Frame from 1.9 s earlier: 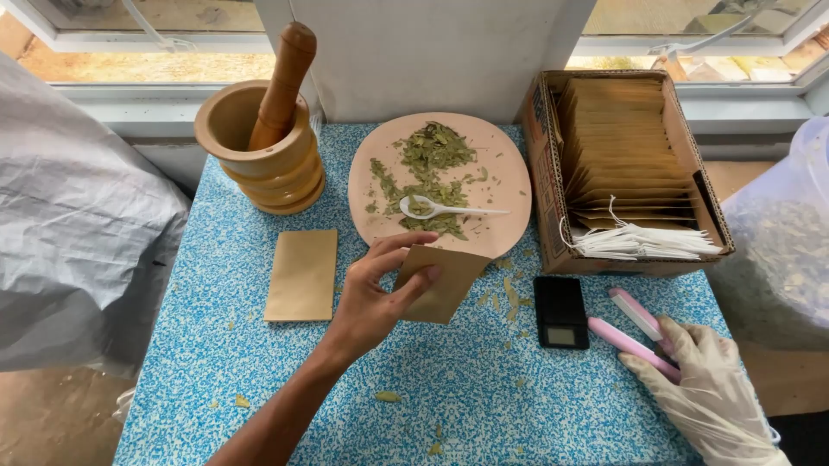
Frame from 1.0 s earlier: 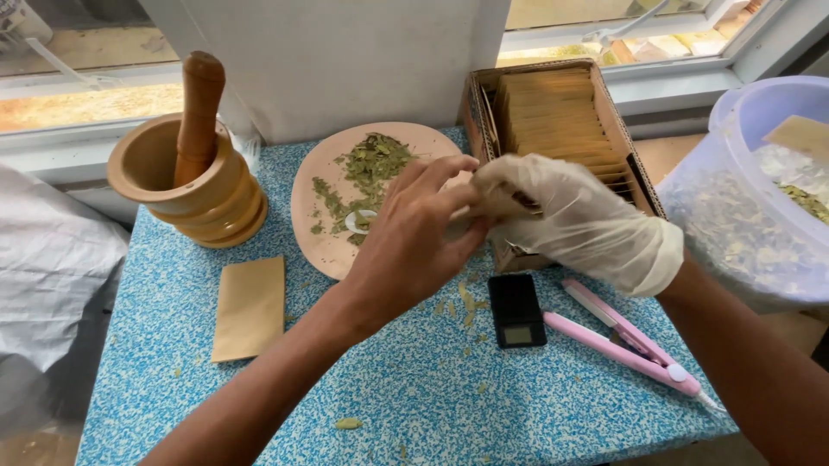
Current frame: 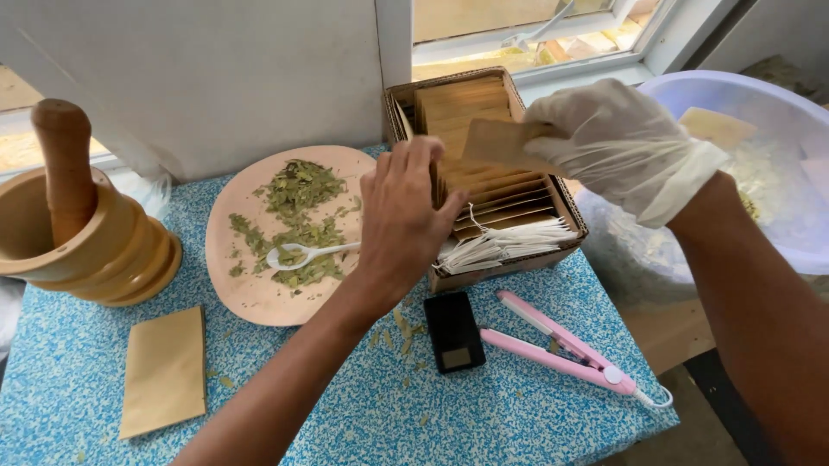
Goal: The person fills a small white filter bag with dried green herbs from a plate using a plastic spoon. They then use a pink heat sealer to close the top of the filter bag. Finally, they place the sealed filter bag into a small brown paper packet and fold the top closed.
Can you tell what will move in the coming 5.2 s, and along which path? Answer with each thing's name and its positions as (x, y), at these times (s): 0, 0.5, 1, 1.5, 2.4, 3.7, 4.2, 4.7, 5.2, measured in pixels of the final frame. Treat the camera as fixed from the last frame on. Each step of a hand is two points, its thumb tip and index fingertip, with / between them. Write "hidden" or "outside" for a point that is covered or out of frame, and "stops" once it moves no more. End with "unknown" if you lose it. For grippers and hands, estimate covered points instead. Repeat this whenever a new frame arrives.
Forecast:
brown paper packet: (505, 142) (520, 142) (508, 140) (512, 141) (508, 144) (499, 180) (494, 194) (481, 210) (481, 213)
left hand: (466, 193)/(446, 163) (474, 198)/(453, 189) (468, 184)/(469, 175) (460, 208)/(461, 210) (468, 202)/(445, 195) (454, 197)/(437, 191) stops
right hand: (533, 141)/(523, 146) (550, 145)/(535, 142) (538, 146)/(529, 143) (539, 147)/(532, 143) (532, 149)/(524, 141) (526, 178)/(509, 174) (519, 187)/(510, 185) (508, 206)/(506, 197) (516, 209)/(517, 207)

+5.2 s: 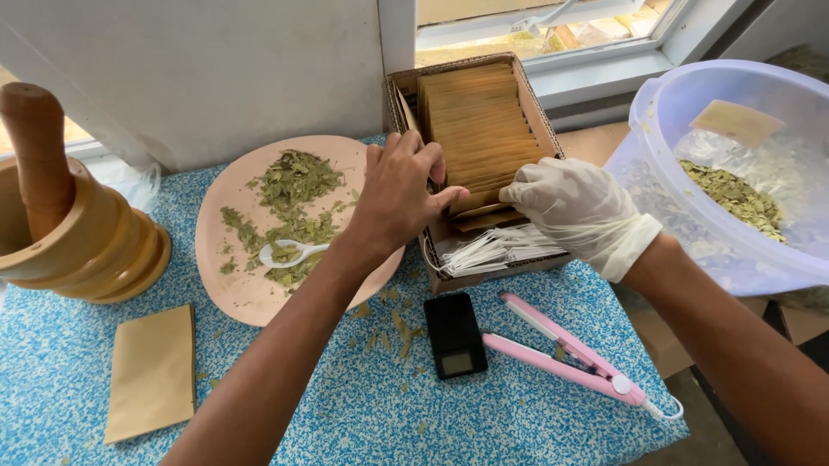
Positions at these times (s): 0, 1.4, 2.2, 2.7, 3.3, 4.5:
left hand: (462, 197)/(435, 183) (463, 203)/(439, 192) (466, 211)/(466, 215) (490, 225)/(485, 227) (481, 237)/(473, 236) (474, 219)/(469, 218)
right hand: (519, 205)/(520, 203) (510, 204)/(519, 206) (537, 189)/(530, 196) (505, 229)/(507, 221) (501, 232)/(502, 224) (479, 228)/(478, 212)

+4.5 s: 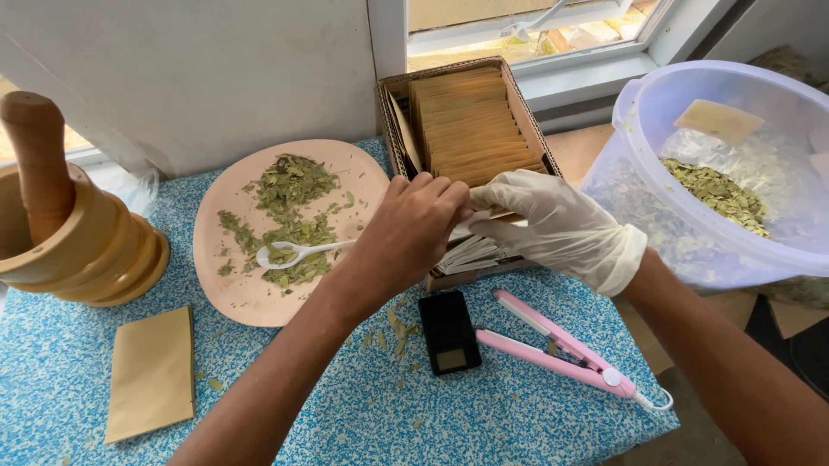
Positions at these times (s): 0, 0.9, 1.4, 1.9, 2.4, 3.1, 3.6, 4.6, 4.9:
small white filter bag: (471, 223) (329, 284) (303, 323) (304, 340) (300, 342) (310, 348) (319, 342) stops
left hand: (466, 218)/(460, 216) (325, 280)/(322, 268) (310, 317)/(313, 314) (312, 338)/(311, 336) (311, 335)/(307, 328) (325, 350)/(315, 347) (337, 360)/(319, 350) (323, 348)/(308, 352) (319, 349)/(305, 353)
right hand: (470, 226)/(469, 210) (320, 268)/(312, 250) (307, 314)/(312, 293) (323, 330)/(317, 319) (309, 336)/(303, 320) (316, 354)/(311, 337) (321, 356)/(311, 341) (311, 350)/(314, 321) (321, 349)/(320, 325)

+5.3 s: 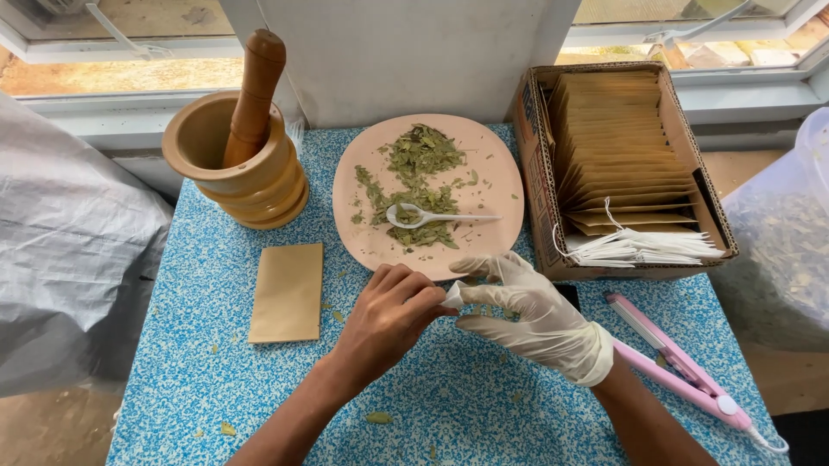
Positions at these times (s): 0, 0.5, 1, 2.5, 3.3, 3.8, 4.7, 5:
left hand: (452, 307)/(446, 308) (452, 305)/(440, 304) (452, 306)/(442, 304) (445, 296)/(452, 282) (456, 305)/(458, 298) (460, 308)/(454, 285) stops
right hand: (458, 319)/(449, 295) (452, 316)/(470, 281) (460, 309)/(461, 283) (469, 289)/(469, 277) (450, 296)/(449, 286) (468, 284)/(467, 278) stops

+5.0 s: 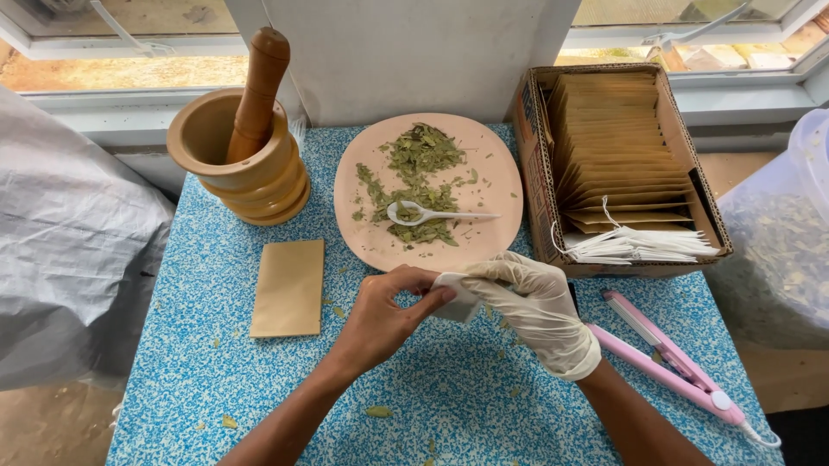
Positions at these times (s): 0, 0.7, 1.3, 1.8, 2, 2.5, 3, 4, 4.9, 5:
small white filter bag: (456, 296) (458, 298) (454, 274) (458, 275) (462, 279) (457, 279) (460, 291) (462, 298) (462, 290) (463, 289)
right hand: (464, 283)/(464, 274) (465, 278)/(467, 264) (444, 299)/(442, 279) (442, 296)/(443, 289) (442, 292)/(442, 286) (440, 297)/(442, 283) (454, 288)/(462, 258) (459, 276)/(459, 267) (460, 276)/(462, 257) (473, 283)/(483, 237)

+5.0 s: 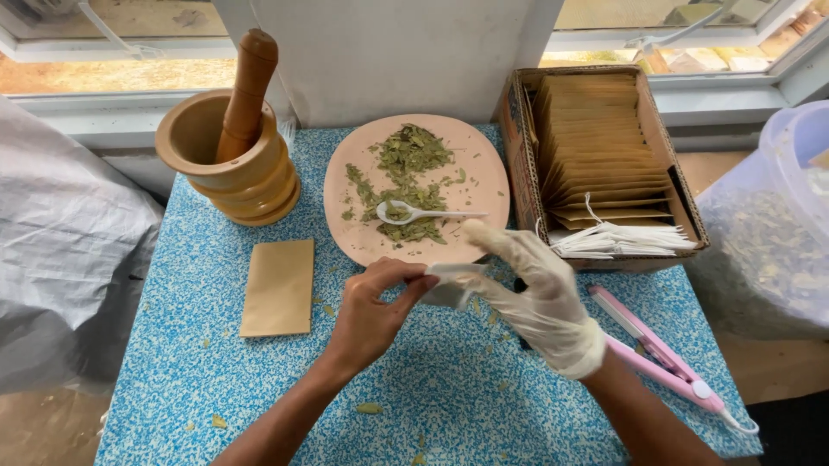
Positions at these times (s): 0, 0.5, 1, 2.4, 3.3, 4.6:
small white filter bag: (451, 285) (443, 277) (437, 270) (451, 289) (452, 302) (450, 306)
pink heat sealer: (650, 351) (635, 340) (640, 349) (499, 289) stops
left hand: (431, 282)/(429, 275) (425, 283)/(426, 263) (419, 278)/(420, 259) (433, 291)/(440, 281) stops
right hand: (460, 277)/(469, 232) (606, 353)/(624, 291) (622, 368)/(642, 317) (478, 311)/(486, 264) (482, 303)/(486, 270) (483, 301)/(489, 268)

